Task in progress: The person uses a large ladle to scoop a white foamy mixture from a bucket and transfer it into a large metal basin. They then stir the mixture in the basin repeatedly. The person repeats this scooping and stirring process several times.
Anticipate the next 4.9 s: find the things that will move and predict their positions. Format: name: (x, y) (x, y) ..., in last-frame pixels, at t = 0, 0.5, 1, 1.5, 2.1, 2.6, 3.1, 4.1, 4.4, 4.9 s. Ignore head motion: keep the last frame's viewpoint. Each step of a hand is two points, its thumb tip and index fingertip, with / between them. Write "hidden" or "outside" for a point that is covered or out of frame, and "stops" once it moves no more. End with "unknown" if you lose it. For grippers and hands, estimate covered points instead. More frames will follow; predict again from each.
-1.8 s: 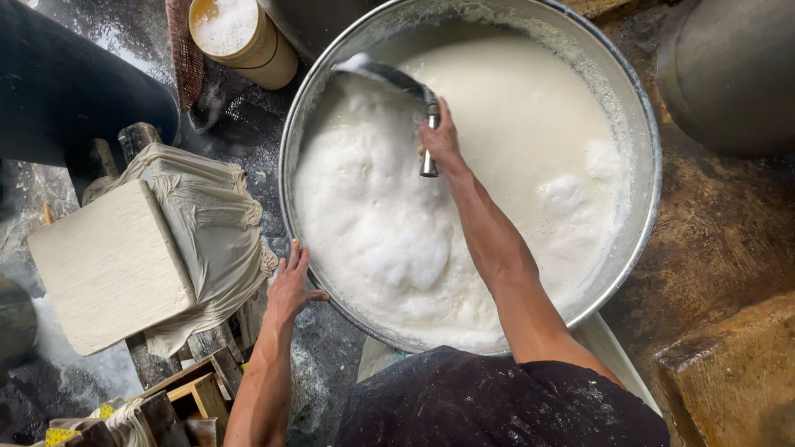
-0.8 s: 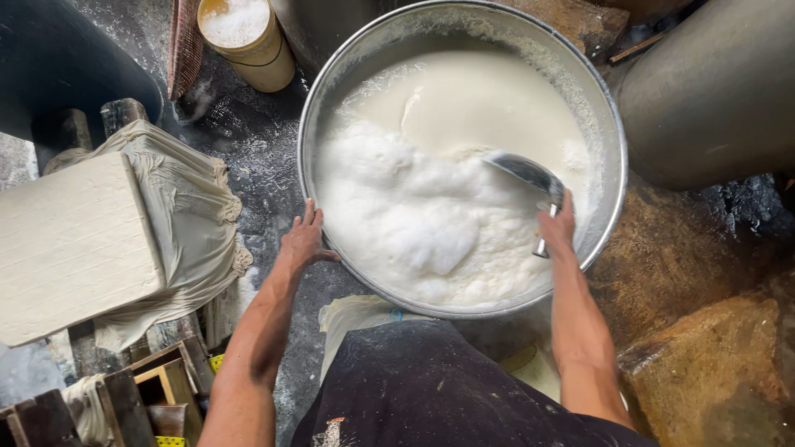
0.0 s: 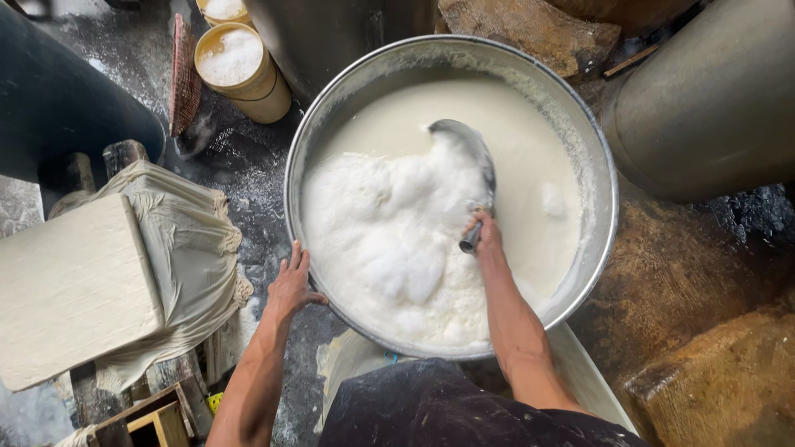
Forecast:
large metal ladle: (473, 163) (390, 116) (416, 176) (499, 222) (486, 221) (418, 139) (382, 191) (516, 249) (484, 203) (405, 129)
right hand: (474, 208)/(475, 205) (417, 154)/(430, 129) (434, 202)/(437, 165) (522, 263)/(538, 229) (487, 266)/(486, 263) (428, 185)/(431, 182) (406, 220)/(413, 183) (515, 298)/(522, 288) (484, 251)/(482, 253) (421, 173)/(430, 156)

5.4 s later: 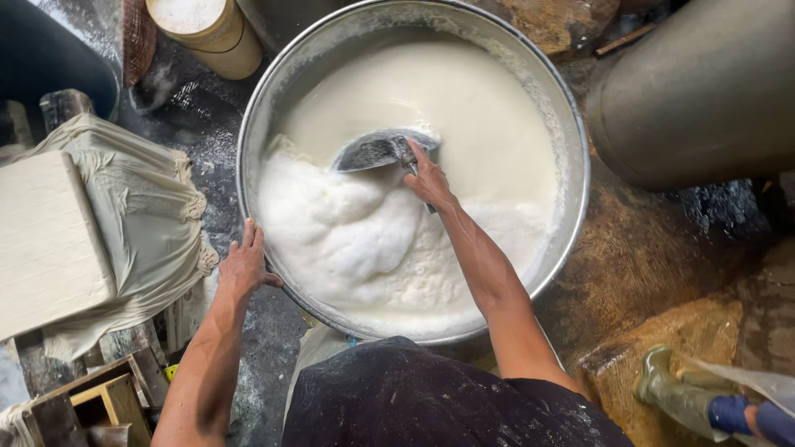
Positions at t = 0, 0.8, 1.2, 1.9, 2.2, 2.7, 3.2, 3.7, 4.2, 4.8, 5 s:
large metal ladle: (386, 151) (455, 227) (422, 272) outside outside outside outside outside (435, 319) outside outside
left hand: (282, 289)/(260, 226) (284, 268)/(276, 210) (296, 264)/(295, 223) outside outside outside outside (351, 281)/(358, 258) (342, 269)/(352, 250) outside outside
right hand: (410, 180)/(412, 139) (447, 248)/(476, 224) (407, 296)/(441, 269) outside outside outside outside outside (411, 378)/(401, 395) outside outside

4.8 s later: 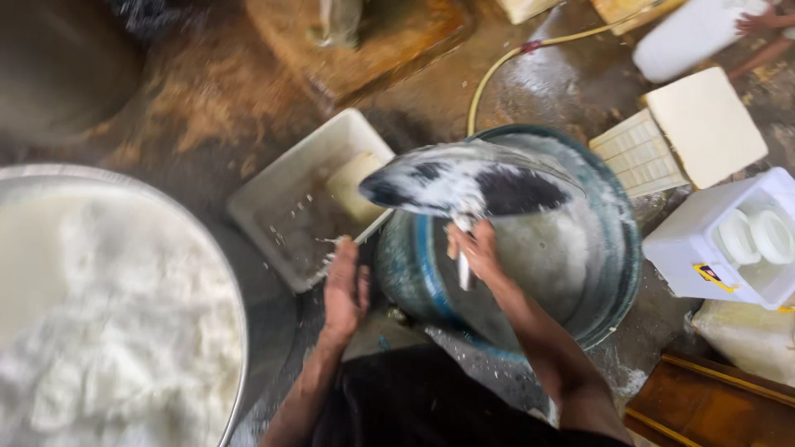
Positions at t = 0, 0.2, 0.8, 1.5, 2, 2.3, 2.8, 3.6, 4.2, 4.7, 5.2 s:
large metal ladle: (470, 186) (530, 184) (506, 222) (406, 225) (220, 296) (169, 272) (480, 179) (498, 223) (421, 220) (220, 298) (105, 300)
left hand: (361, 270)/(350, 243) (452, 263)/(456, 235) (458, 268)/(455, 242) (228, 381)/(194, 380) (205, 423)/(183, 416) (214, 396)/(197, 382) (407, 290)/(411, 269) (459, 275)/(450, 253) (253, 356)/(222, 350) outside outside
right hand: (452, 231)/(454, 228) (539, 240)/(540, 243) (485, 264)/(485, 272) (446, 274)/(450, 283) (288, 315)/(298, 316) (244, 285)/(248, 283) (459, 233)/(459, 236) (486, 265)/(486, 272) (440, 273)/(448, 279) (284, 325)/(289, 329) (172, 300)/(180, 303)

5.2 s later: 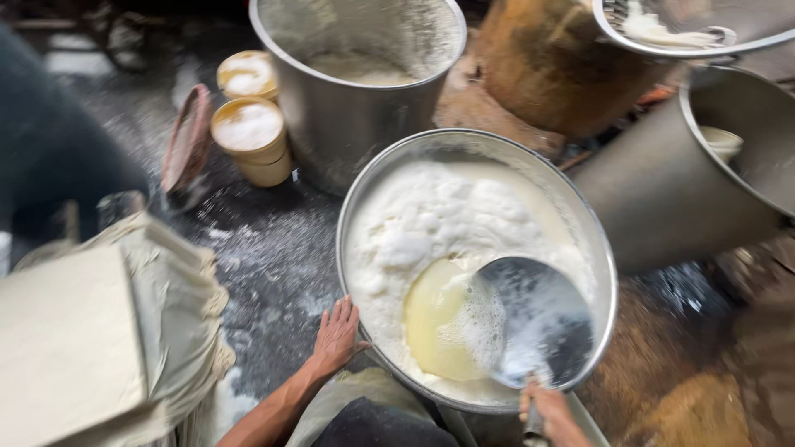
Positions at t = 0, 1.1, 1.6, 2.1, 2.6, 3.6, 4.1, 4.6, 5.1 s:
large metal ladle: (530, 328) (432, 184) (458, 235) (557, 272) (550, 268) (410, 218) (469, 266) (568, 303) (526, 221)
left hand: (367, 346)/(353, 305) (358, 350)/(347, 303) (354, 347)/(343, 302) (365, 352)/(350, 308) (370, 357)/(350, 313) (369, 361)/(352, 316) (360, 359)/(342, 321) (365, 356)/(346, 315) (367, 362)/(348, 321)
right hand: (525, 378)/(520, 383) (445, 206)/(457, 195) (478, 261)/(488, 229) (575, 313)/(591, 293) (551, 309)/(552, 317) (431, 241)/(444, 216) (489, 295)/(500, 262) (576, 354)/(584, 342) (533, 252)/(525, 252)

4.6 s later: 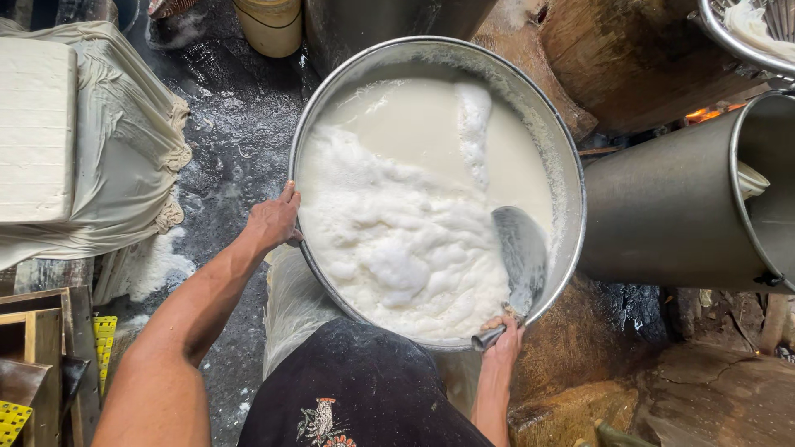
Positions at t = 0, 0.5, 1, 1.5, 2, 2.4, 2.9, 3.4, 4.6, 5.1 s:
large metal ladle: (519, 266) (518, 173) (455, 103) (428, 138) (469, 209) (518, 265) (493, 199) (449, 106) (489, 251) (494, 229)
right hand: (503, 312)/(515, 305) (510, 207)/(502, 204) (458, 129)/(467, 126) (431, 164)/(454, 138) (470, 244)/(495, 217) (504, 311)/(533, 302) (479, 244)/(475, 249) (446, 150)/(454, 143) (482, 302)/(517, 284) (475, 278)/(473, 282)

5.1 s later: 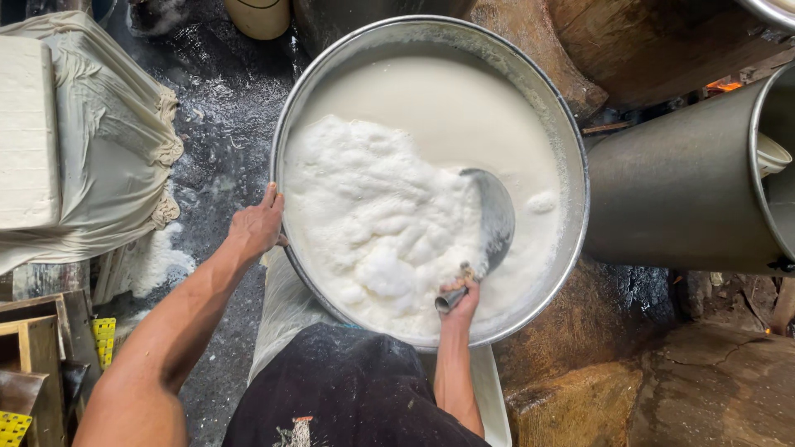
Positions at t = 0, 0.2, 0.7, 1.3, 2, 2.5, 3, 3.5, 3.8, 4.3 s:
large metal ladle: (488, 226) (477, 182) (420, 110) (399, 170) (485, 256) (486, 209) (449, 98) (407, 139) (447, 177) (510, 249)
right hand: (468, 277)/(465, 281) (459, 230)/(456, 232) (415, 155)/(438, 144) (410, 210)/(430, 173) (476, 312)/(513, 295) (463, 261)/(460, 266) (439, 147)/(445, 141) (420, 180)/(440, 143) (456, 219)/(479, 183) (500, 297)/(529, 283)

